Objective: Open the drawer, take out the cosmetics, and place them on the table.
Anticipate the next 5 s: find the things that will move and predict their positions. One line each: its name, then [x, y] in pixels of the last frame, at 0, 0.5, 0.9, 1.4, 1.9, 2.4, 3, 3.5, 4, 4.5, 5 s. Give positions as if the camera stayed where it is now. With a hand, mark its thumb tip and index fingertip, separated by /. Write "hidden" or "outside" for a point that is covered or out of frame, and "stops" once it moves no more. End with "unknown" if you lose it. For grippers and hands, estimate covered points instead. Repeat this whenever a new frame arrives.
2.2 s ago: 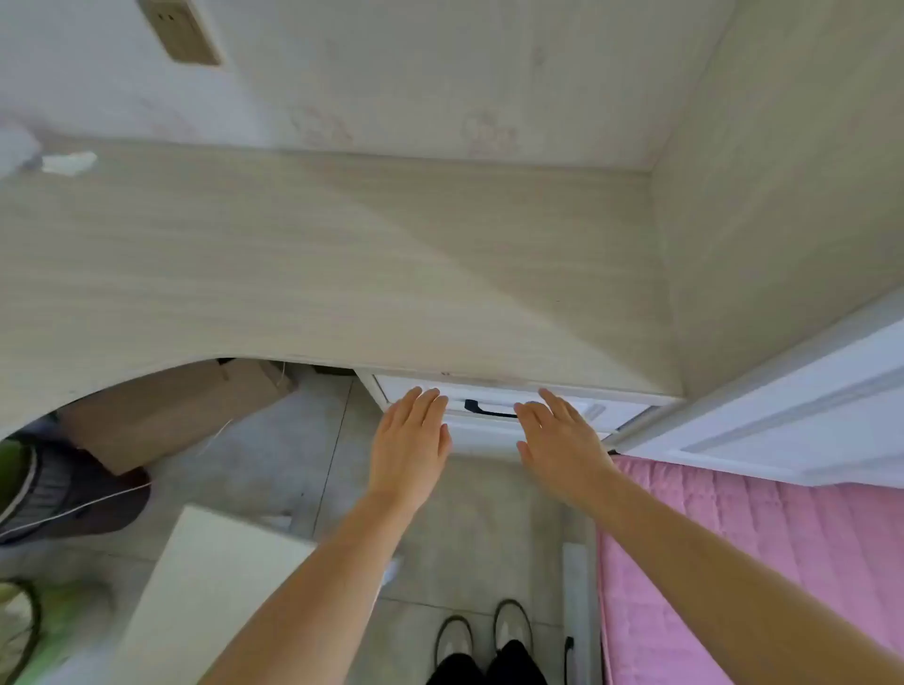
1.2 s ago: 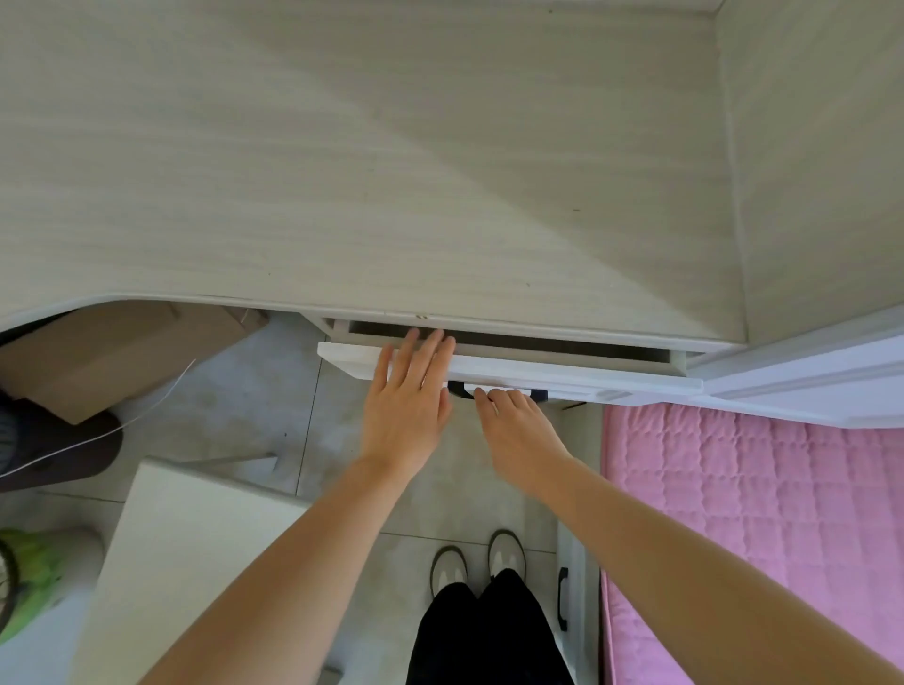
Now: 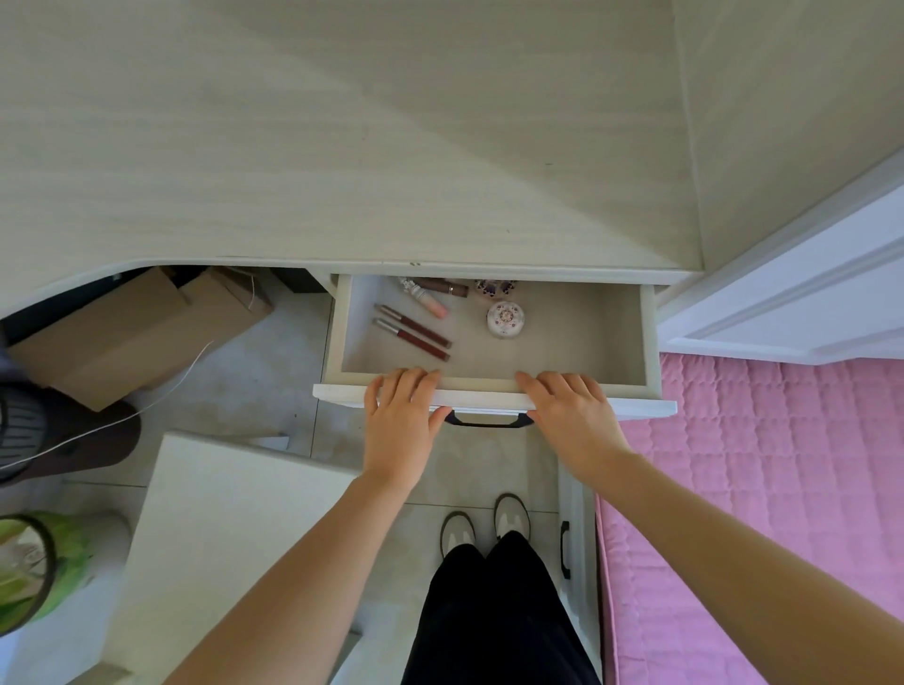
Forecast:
white drawer with black handle: [494, 346] [493, 374] [495, 393] [495, 398] [495, 407] stops
round silver compact with ring: hidden [447, 295] [447, 295] [447, 295] [447, 295] [447, 295] [447, 295] [454, 306] [457, 319] [414, 293] [355, 151]
round peach compact with blue pattern: [494, 287] [494, 287] [494, 287] [494, 287] [494, 287] [494, 287] [487, 290] [483, 303] [473, 312] [459, 238] [413, 71]
left hand: [442, 407]/[433, 379] [438, 473]/[429, 442] [433, 518]/[426, 485] [437, 531]/[426, 499] [419, 449]/[421, 442] [441, 341]/[437, 327] [462, 350]/[456, 311] [463, 335]/[437, 295] [473, 346]/[452, 314] [445, 321]/[418, 284] [401, 177]/[352, 149]
right hand: [540, 421]/[531, 381] [549, 494]/[532, 449] [544, 544]/[532, 498] [521, 530]/[517, 487] [516, 458]/[513, 432] [503, 366]/[504, 343] [476, 379]/[498, 337] [477, 385]/[501, 343] [484, 374]/[496, 357] [495, 337]/[515, 313] [462, 197]/[486, 172]

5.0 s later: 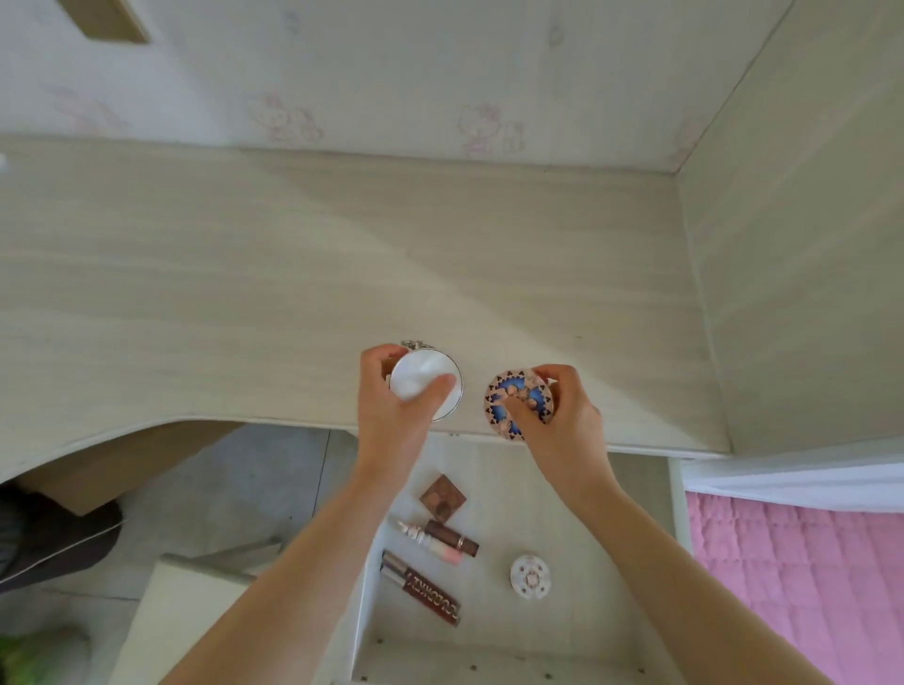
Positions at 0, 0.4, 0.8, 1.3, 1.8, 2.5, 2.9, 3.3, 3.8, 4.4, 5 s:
round silver compact with ring: [425, 383] [413, 339] [408, 340] [411, 346] [412, 327] [413, 261] stops
round peach compact with blue pattern: [518, 403] [474, 349] [469, 349] [471, 348] [469, 337] [471, 271] stops
left hand: [455, 378]/[409, 349] [435, 337]/[403, 311] [428, 340]/[403, 311] [418, 346]/[398, 311] [424, 343]/[421, 314] [421, 274]/[419, 249] [419, 298]/[416, 246] [415, 376]/[416, 332] [431, 535]/[439, 504] [447, 502]/[435, 473] [456, 506]/[442, 483]
right hand: [511, 396]/[533, 371] [468, 339]/[485, 322] [460, 341]/[479, 323] [467, 354]/[482, 320] [470, 360]/[467, 329] [477, 308]/[463, 264] [474, 306]/[471, 257] [492, 388]/[504, 342] [520, 535]/[517, 493] [531, 580]/[556, 547] [514, 583]/[534, 551]

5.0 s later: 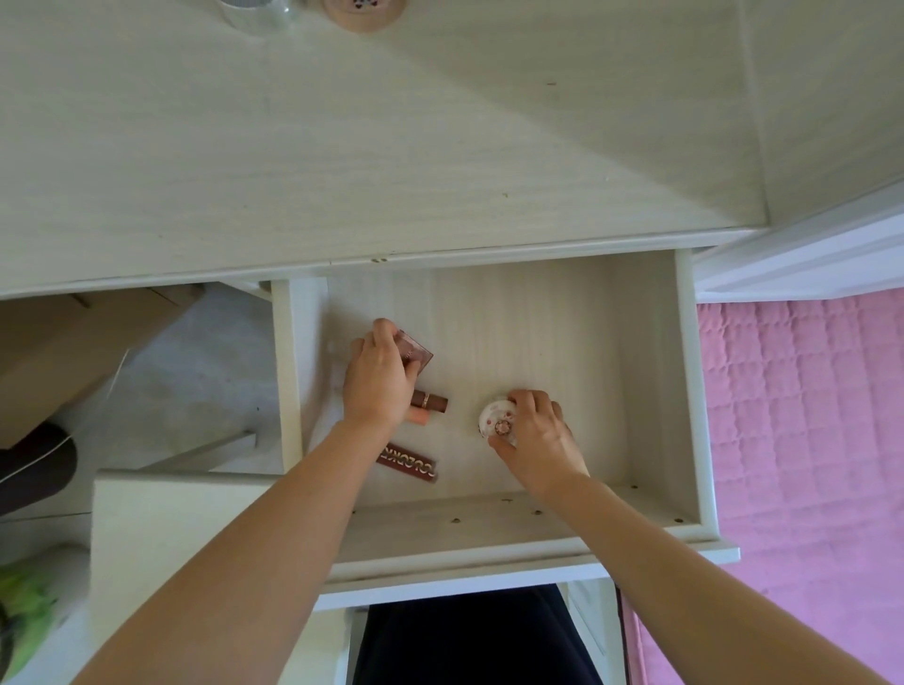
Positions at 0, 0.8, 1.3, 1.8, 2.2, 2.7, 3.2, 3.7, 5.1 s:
square brown eyeshadow palette: [407, 352] [401, 360] [312, 296] [261, 174] [270, 165] [275, 167] [281, 117] [281, 71] [279, 72]
small white floral jar: [500, 421] [499, 397] [454, 292] [372, 145] [365, 126] [368, 133] [364, 100] [365, 48] [370, 51]
left hand: [414, 361]/[393, 338] [414, 359]/[396, 338] [321, 295]/[295, 259] [262, 162]/[241, 138] [274, 156]/[245, 125] [270, 183]/[254, 135] [295, 175]/[286, 114] [312, 133]/[289, 70] [376, 450]/[377, 429]
right hand: [493, 430]/[512, 394] [481, 405]/[499, 361] [432, 299]/[456, 242] [341, 150]/[369, 89] [333, 123]/[367, 75] [352, 154]/[360, 81] [386, 156]/[335, 85] [384, 97]/[336, 24] [429, 399]/[406, 370]

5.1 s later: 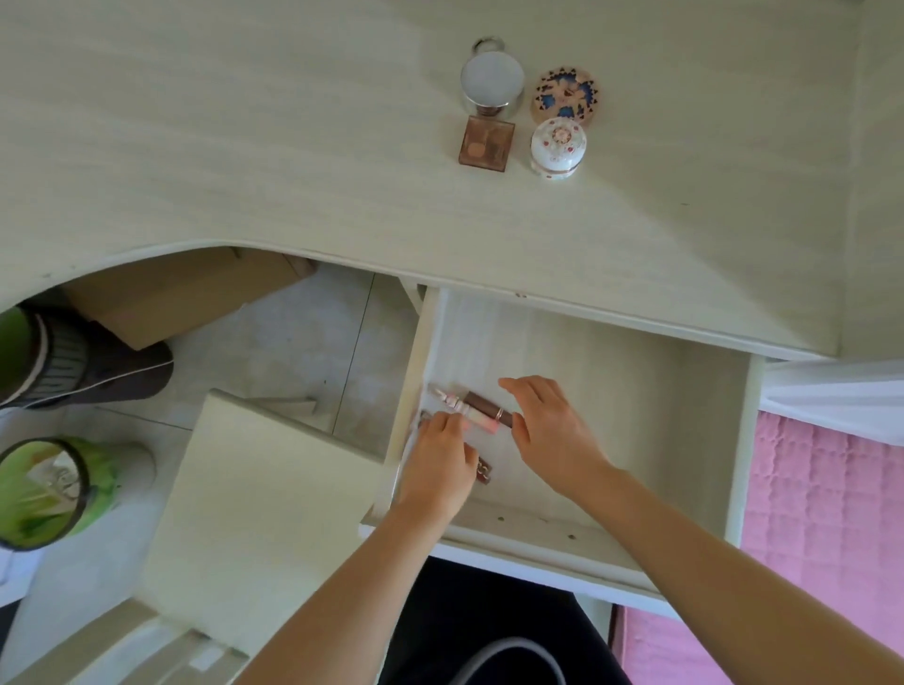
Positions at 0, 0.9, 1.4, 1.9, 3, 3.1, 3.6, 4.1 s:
pair of slim red lip gloss tubes: [466, 459] [456, 448] [456, 440] [455, 442] [496, 433] [506, 425] [597, 360] [651, 200]
pink and white cosmetic tube: [465, 410] [465, 410] [465, 410] [462, 405] [553, 414] [570, 417] [672, 379] [749, 198]
brown lipstick with gold band: [489, 410] [487, 407] [508, 397] [475, 398] [566, 411] [587, 408] [700, 370] [784, 189]
left hand: [463, 437]/[464, 421] [450, 450]/[444, 453] [450, 441]/[462, 446] [464, 430]/[463, 446] [503, 427]/[512, 435] [510, 421]/[524, 425] [616, 353]/[622, 370] [658, 198]/[663, 202]
right hand: [519, 410]/[505, 382] [502, 417]/[491, 390] [506, 404]/[507, 391] [465, 405]/[474, 393] [547, 413]/[546, 411] [565, 407]/[557, 407] [670, 371]/[681, 387] [743, 188]/[758, 191]

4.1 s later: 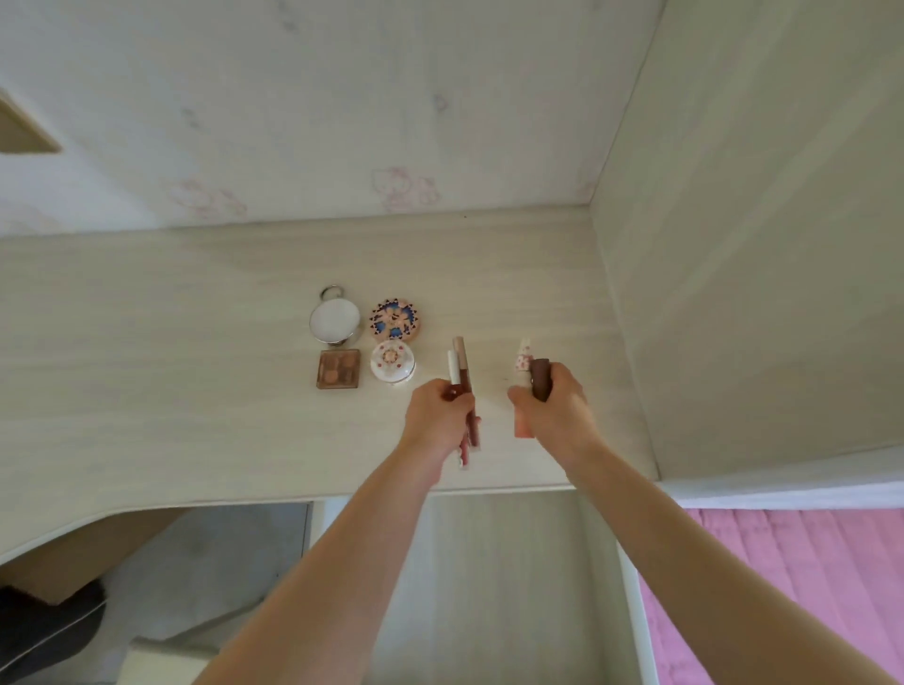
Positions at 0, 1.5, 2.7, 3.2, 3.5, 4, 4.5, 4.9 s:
pair of slim red lip gloss tubes: [462, 400] [460, 355] [459, 349] [461, 360] stops
pink and white cosmetic tube: [523, 391] [479, 355] stops
brown lipstick with gold band: [541, 383] [488, 346] [496, 357] stops
left hand: [464, 400]/[470, 401] [452, 348]/[446, 354] [450, 357]/[445, 348] [449, 399]/[444, 383] [429, 511]/[427, 468] outside outside outside
right hand: [517, 385]/[528, 384] [479, 344]/[486, 344] [498, 335]/[505, 339] [519, 398]/[517, 378] [524, 508]/[515, 471] outside outside outside

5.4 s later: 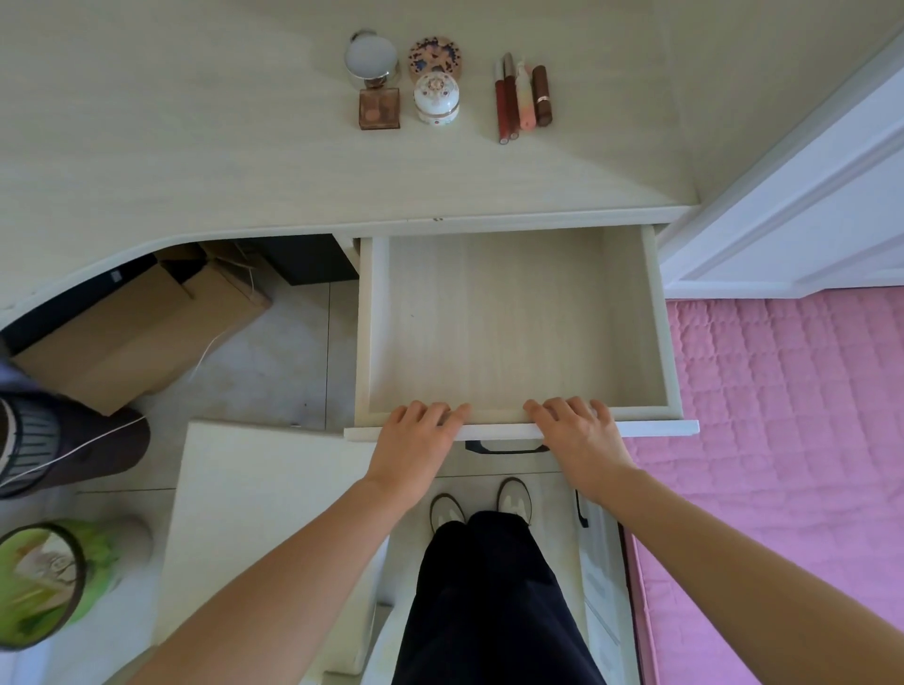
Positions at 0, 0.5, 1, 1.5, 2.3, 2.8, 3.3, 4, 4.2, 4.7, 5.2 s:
white drawer with black handle: [516, 339] [513, 316] [512, 310] [511, 310] [508, 311] [508, 296] [505, 280] [500, 249] stops
left hand: [411, 471]/[452, 416] [414, 412]/[450, 362] [442, 387]/[444, 369] [449, 366]/[450, 378] [455, 359]/[450, 359] [448, 323]/[448, 327] [448, 276]/[433, 292] [451, 249]/[439, 229] [448, 244]/[436, 229] [448, 261]/[436, 253] [522, 335]/[521, 324]
right hand: [573, 461]/[541, 414] [559, 391]/[531, 353] [561, 390]/[536, 353] [570, 376]/[564, 359] [597, 355]/[594, 351] [593, 326]/[590, 327] [585, 278]/[585, 288] [571, 251]/[571, 240] [569, 249]/[568, 238] [581, 257]/[585, 251] [624, 345]/[620, 357]

